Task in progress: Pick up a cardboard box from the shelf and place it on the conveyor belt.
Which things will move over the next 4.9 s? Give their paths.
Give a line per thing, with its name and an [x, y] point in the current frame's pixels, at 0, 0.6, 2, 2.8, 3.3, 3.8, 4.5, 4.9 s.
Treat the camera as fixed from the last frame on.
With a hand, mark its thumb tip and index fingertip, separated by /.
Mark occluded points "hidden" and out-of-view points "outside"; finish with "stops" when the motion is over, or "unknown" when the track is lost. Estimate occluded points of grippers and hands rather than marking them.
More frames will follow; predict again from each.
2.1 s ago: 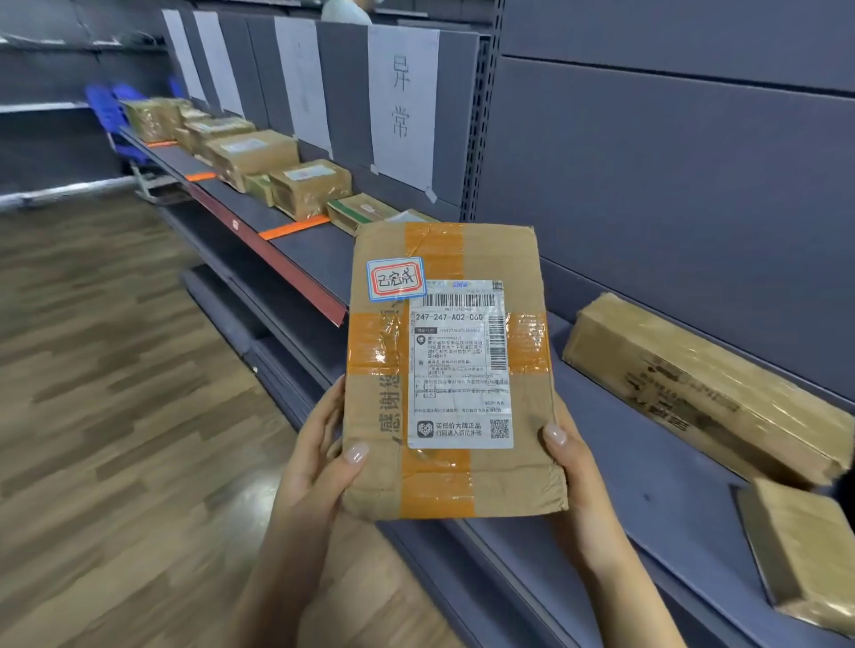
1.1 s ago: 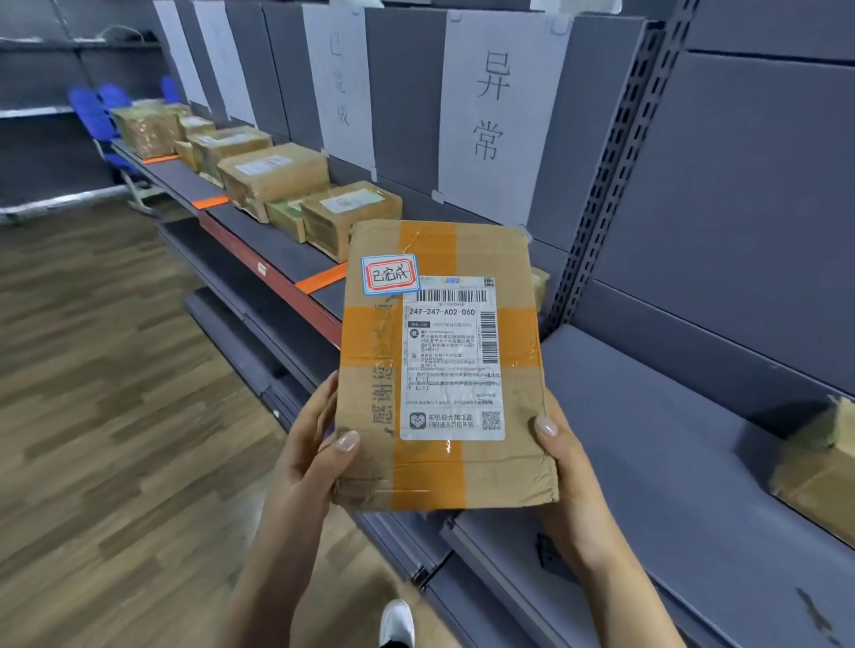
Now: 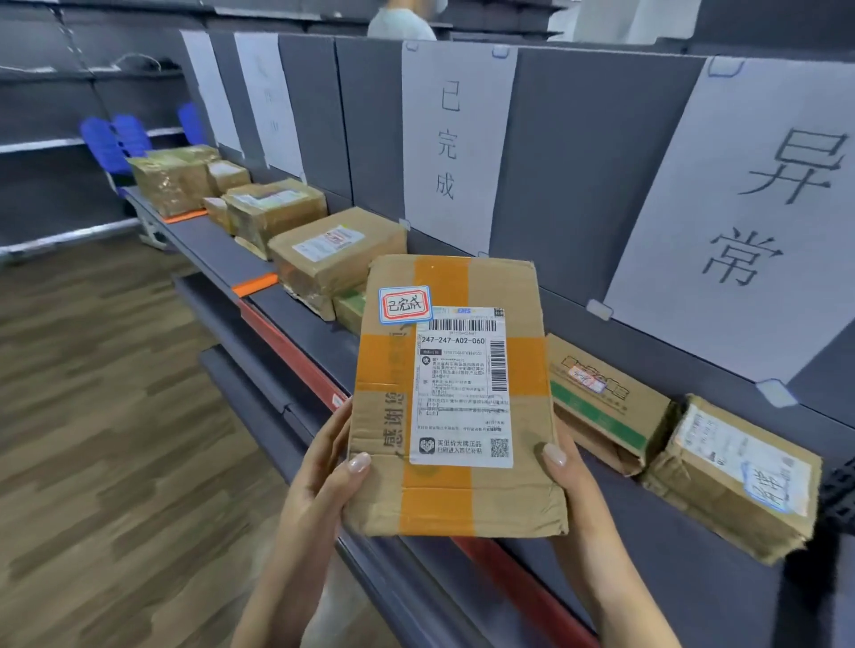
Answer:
cardboard box with orange tape: [456, 395] [314, 339] [376, 306] [367, 316] [372, 324] [374, 323] [367, 312] [375, 311]
left hand: [384, 478]/[364, 403] [126, 335]/[205, 315] [218, 238]/[290, 242] [214, 247]/[289, 256] [254, 267]/[296, 264] [276, 264]/[290, 255] [255, 282]/[291, 256] [260, 277]/[297, 255]
right hand: [525, 450]/[506, 393] [244, 341]/[312, 329] [255, 258]/[355, 281] [284, 272]/[356, 299] [287, 278]/[355, 306] [302, 273]/[362, 299] [276, 301]/[322, 273] [306, 319]/[327, 269]

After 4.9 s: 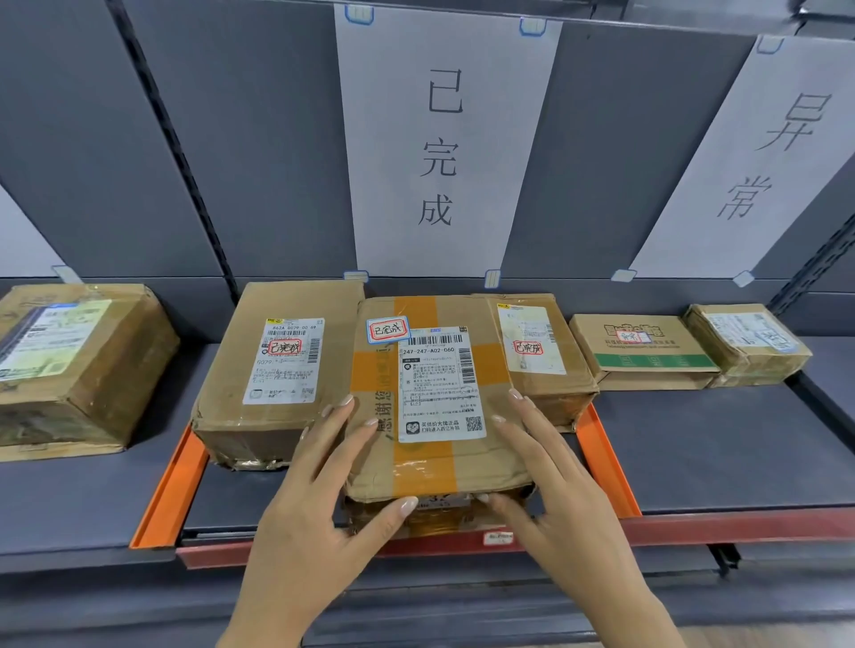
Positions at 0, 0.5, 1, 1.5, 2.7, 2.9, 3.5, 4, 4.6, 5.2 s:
cardboard box with orange tape: [430, 405] [428, 369] [424, 346] [424, 336] [416, 336] [416, 336] [416, 336] hidden hidden hidden
left hand: [406, 502]/[375, 418] [404, 439]/[377, 372] [402, 400]/[377, 334] [404, 383]/[378, 319] [487, 362]/[468, 289] [553, 387]/[541, 313] outside outside outside outside
right hand: [480, 492]/[492, 410] [469, 433]/[486, 366] [464, 397]/[476, 336] [462, 384]/[474, 324] [567, 375]/[609, 306] [645, 414]/[708, 346] outside outside outside outside

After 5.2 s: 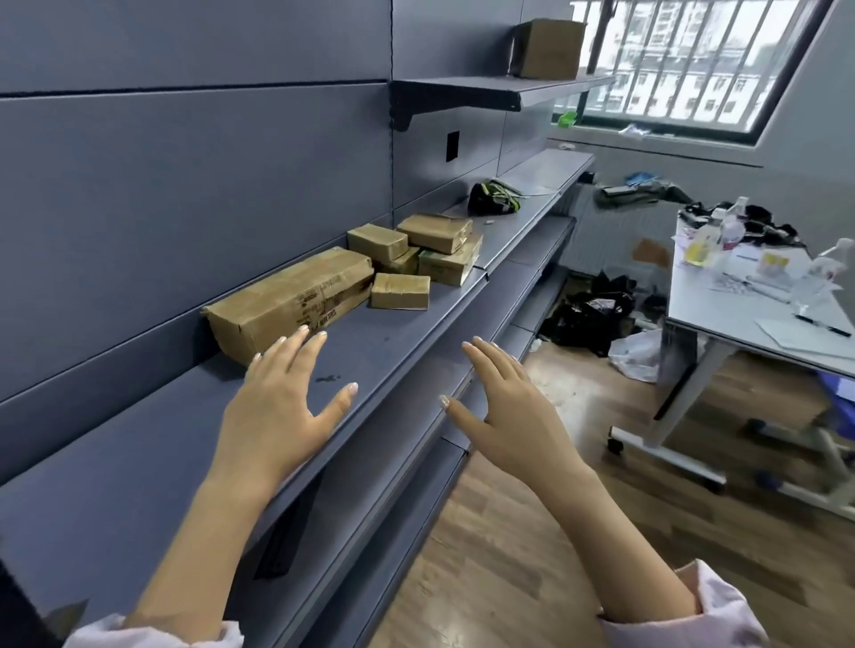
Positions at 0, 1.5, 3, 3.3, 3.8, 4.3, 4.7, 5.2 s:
small cardboard box with white label and blue-edged sticker: [401, 291] [401, 291] [400, 280] [403, 246] [408, 236] [412, 225] [418, 226] [412, 222]
left hand: [349, 384]/[321, 328] [428, 290]/[389, 277] [411, 283]/[375, 270] [419, 257]/[385, 229] [412, 243]/[393, 210] [422, 231]/[401, 208] [425, 218]/[397, 198] [414, 222]/[393, 210]
right hand: [446, 393]/[464, 338] [461, 276]/[448, 249] [420, 290]/[404, 265] [431, 247]/[403, 231] [430, 237]/[404, 219] [435, 227]/[413, 196] [440, 222]/[421, 205] [449, 207]/[415, 222]

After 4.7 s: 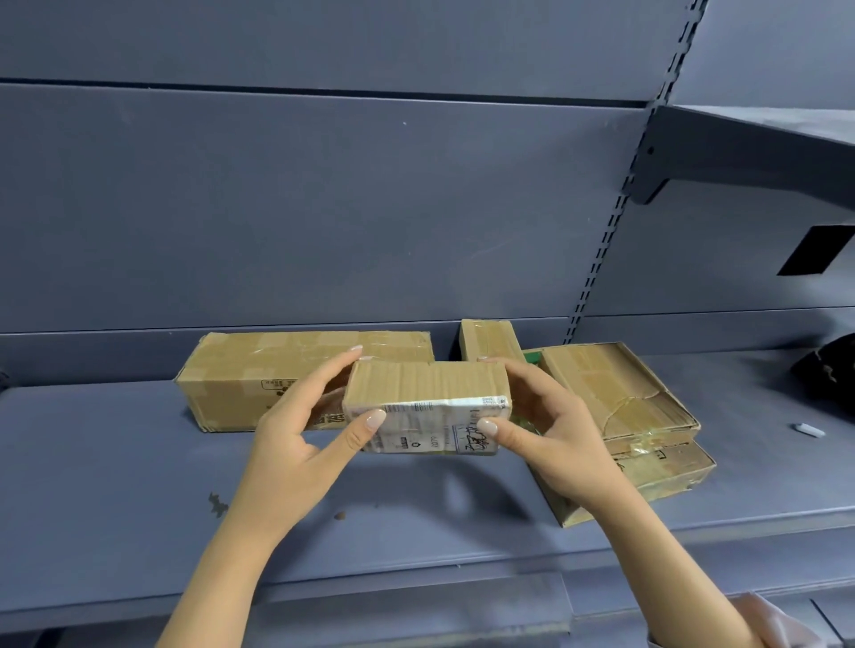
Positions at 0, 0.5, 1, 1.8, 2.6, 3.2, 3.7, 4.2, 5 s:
small cardboard box with white label and blue-edged sticker: [427, 406] [428, 390] [411, 428] [437, 358] [429, 341] [411, 357] [372, 376] [301, 418] outside
left hand: [380, 418]/[366, 345] [381, 406]/[361, 358] [369, 406]/[377, 360] [397, 431]/[382, 375] [371, 446]/[352, 366] [376, 438]/[349, 389] [298, 445]/[267, 402] [159, 523]/[84, 512] outside
right hand: [481, 427]/[482, 366] [485, 421]/[464, 386] [465, 453]/[449, 393] [467, 424]/[474, 367] [463, 426]/[478, 350] [444, 429]/[448, 366] [411, 427]/[408, 376] [353, 460]/[338, 408] outside

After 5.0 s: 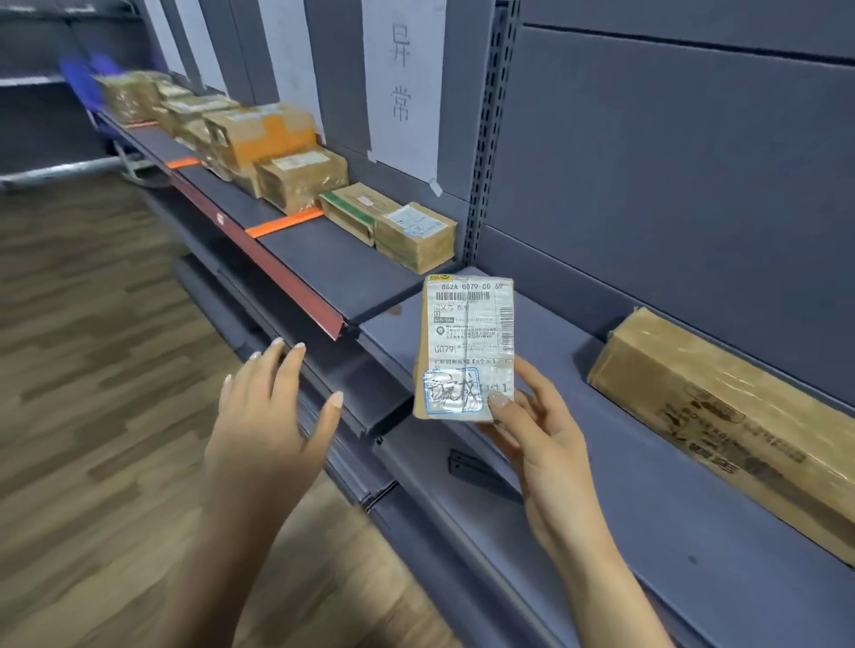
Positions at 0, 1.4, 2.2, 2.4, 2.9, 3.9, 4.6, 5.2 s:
small cardboard box with white label and blue-edged sticker: [465, 347] [246, 175] [227, 145] [214, 137] [200, 127] [234, 127] [184, 104] [197, 99]
left hand: [331, 393]/[294, 353] [158, 189]/[138, 172] [157, 151]/[151, 140] [150, 142]/[149, 130] [156, 127]/[170, 122] [200, 121]/[215, 114] [172, 87]/[194, 82] [183, 95]/[198, 91]
right hand: [492, 399]/[497, 358] [253, 197]/[262, 181] [223, 157]/[246, 151] [215, 154]/[223, 141] [194, 142]/[209, 135] [228, 144]/[242, 134] [192, 110]/[210, 107] [186, 108]/[230, 115]

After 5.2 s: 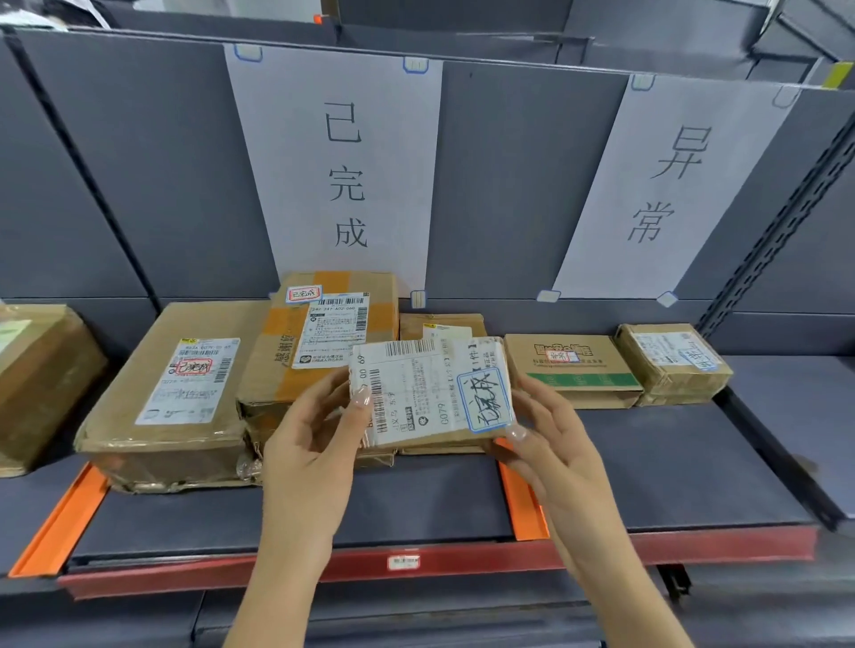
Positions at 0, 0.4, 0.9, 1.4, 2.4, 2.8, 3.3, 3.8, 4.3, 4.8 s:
small cardboard box with white label and blue-edged sticker: [432, 391] [466, 409] [467, 467] [452, 485] [444, 473] [444, 473] [444, 473] [444, 473] hidden hidden
left hand: [366, 405]/[356, 365] [416, 443]/[396, 398] [432, 519]/[406, 455] [420, 518]/[402, 468] [438, 529]/[406, 487] [444, 527]/[410, 484] [543, 472]/[528, 427] [757, 526]/[724, 465] outside outside
right hand: [496, 437]/[509, 375] [529, 460]/[532, 411] [515, 510]/[523, 463] [491, 510]/[497, 472] [472, 524]/[484, 481] [476, 525]/[491, 473] [609, 513]/[643, 471] outside outside outside

